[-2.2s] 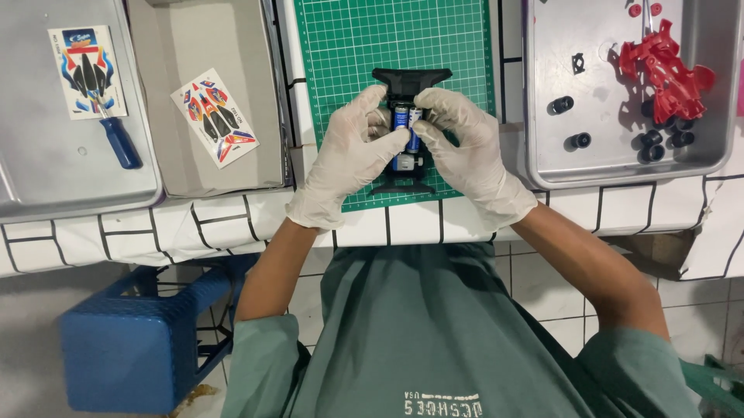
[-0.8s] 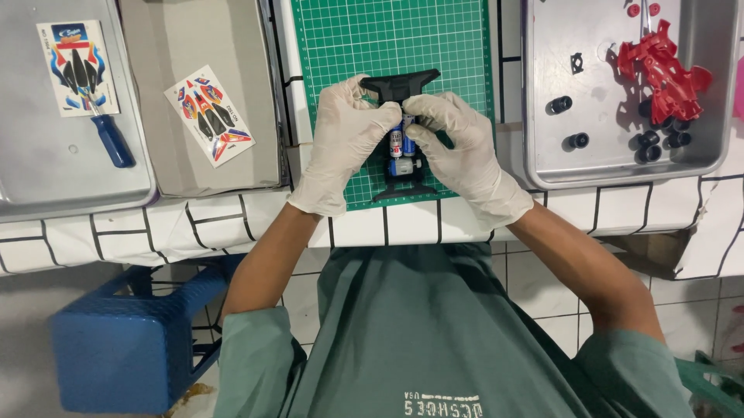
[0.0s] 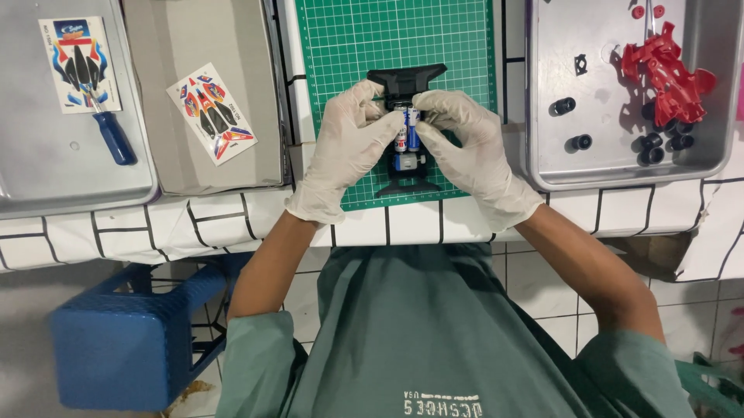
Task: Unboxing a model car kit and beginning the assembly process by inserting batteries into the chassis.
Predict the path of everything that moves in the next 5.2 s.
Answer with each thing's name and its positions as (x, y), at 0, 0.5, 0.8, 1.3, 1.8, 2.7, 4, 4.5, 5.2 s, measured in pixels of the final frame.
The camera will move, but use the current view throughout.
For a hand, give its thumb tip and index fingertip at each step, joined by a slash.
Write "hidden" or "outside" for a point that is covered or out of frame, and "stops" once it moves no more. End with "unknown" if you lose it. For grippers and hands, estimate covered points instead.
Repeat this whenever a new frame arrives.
left hand: (406, 115)/(402, 91) (398, 119)/(391, 94) (400, 119)/(393, 97) (389, 106)/(393, 93) (385, 107)/(390, 88) (403, 117)/(394, 101) (386, 104)/(387, 96) (390, 102)/(374, 122) (413, 118)/(404, 79)
right hand: (417, 121)/(416, 102) (416, 127)/(416, 108) (412, 130)/(417, 106) (410, 129)/(416, 100) (408, 134)/(410, 104) (404, 141)/(411, 114) (410, 133)/(422, 108) (407, 137)/(418, 101) (410, 126)/(417, 128)

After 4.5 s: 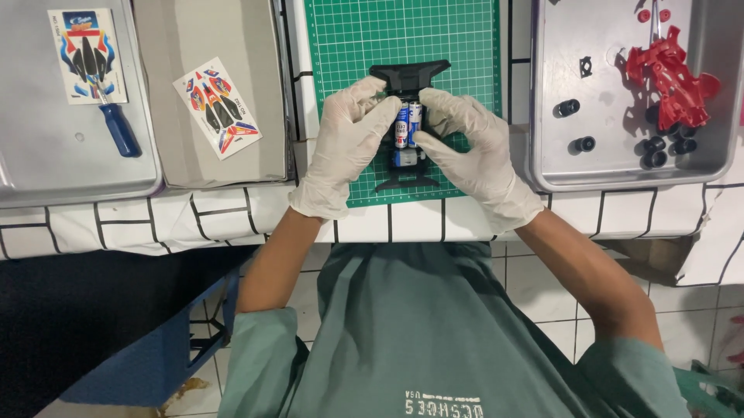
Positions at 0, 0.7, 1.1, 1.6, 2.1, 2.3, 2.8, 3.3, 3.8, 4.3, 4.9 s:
blue and white AA battery: (415, 123) (428, 124) (429, 129) (423, 119) (417, 122) (419, 124) (418, 127) stops
left hand: (396, 99)/(379, 118) (419, 115)/(410, 75) (420, 126)/(407, 104) (438, 115)/(428, 105) (423, 114)/(419, 114) (425, 115)/(423, 116) (426, 117)/(415, 121) (421, 118)/(410, 127) (419, 119)/(410, 127) (422, 118)/(373, 132) (415, 111)/(403, 132)
right hand: (412, 134)/(423, 98) (414, 123)/(422, 126) (419, 127)/(423, 126) (414, 126)/(427, 110) (421, 122)/(430, 90) (417, 123)/(426, 92) (424, 121)/(422, 99) (424, 123)/(420, 102) (434, 123)/(420, 93) (420, 125)/(418, 106) (421, 128)/(416, 108)

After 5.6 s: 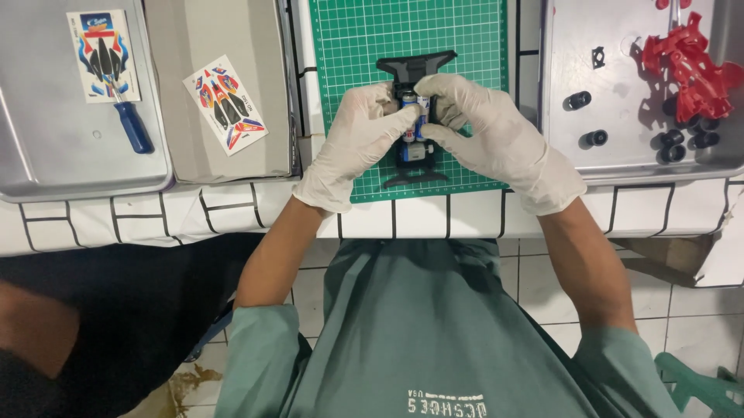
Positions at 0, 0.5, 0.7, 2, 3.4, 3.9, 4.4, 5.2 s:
black model car chassis: (415, 121) (400, 88) (406, 87) (413, 117) (414, 127) stops
blue and white AA battery: (422, 118) (401, 86) (410, 88) (412, 118) (416, 122) (412, 123) stops
blue and white AA battery: (408, 120) (390, 93) (398, 95) (405, 118) (406, 128) (403, 130) stops
left hand: (424, 104)/(420, 115) (399, 71)/(401, 51) (406, 79)/(401, 57) (396, 90)/(370, 109) (391, 107)/(386, 134) (392, 104)/(384, 127) (400, 99)/(394, 116) (396, 104)/(411, 104)
right hand: (426, 132)/(420, 96) (411, 128)/(441, 81) (401, 125)/(417, 99) (419, 109)/(406, 82) (422, 124)/(412, 96) (421, 122)/(412, 97) (420, 156)/(406, 98) (418, 166)/(407, 99)

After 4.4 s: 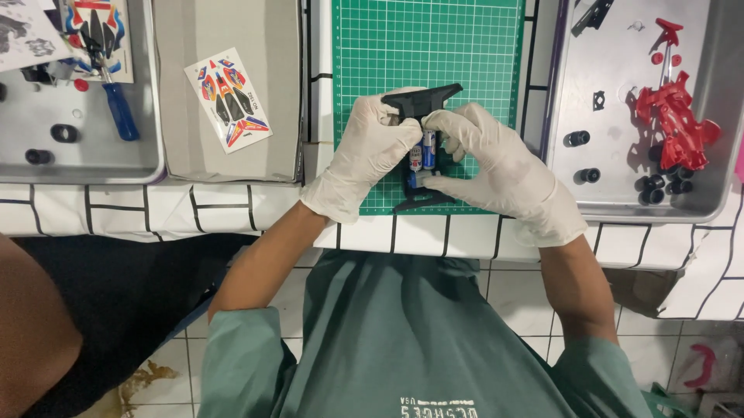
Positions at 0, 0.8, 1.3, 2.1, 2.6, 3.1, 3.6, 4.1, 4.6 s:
black model car chassis: (423, 147) (422, 148) (422, 149) (422, 148) (426, 138) (428, 130) (434, 147) stops
blue and white AA battery: (429, 147) (429, 147) (428, 148) (428, 148) (433, 134) (443, 140) (451, 144) (131, 110) (128, 126)
blue and white AA battery: (415, 152) (416, 152) (415, 152) (415, 151) (420, 137) (425, 128) (423, 128) (420, 129) (429, 150)
left hand: (421, 121)/(416, 139) (414, 125)/(429, 127) (407, 127)/(432, 106) (420, 118)/(422, 132) (415, 111)/(420, 117) (420, 96)/(428, 87) (433, 161)/(436, 146) (68, 122)/(81, 138) (411, 196)/(389, 138)
right hand: (431, 178)/(425, 121) (427, 187)/(425, 122) (427, 187)/(425, 123) (426, 186)/(424, 124) (428, 181)/(448, 93) (428, 171)/(449, 119) (448, 142)/(475, 131) (417, 136)/(423, 98) (430, 141)/(443, 129)

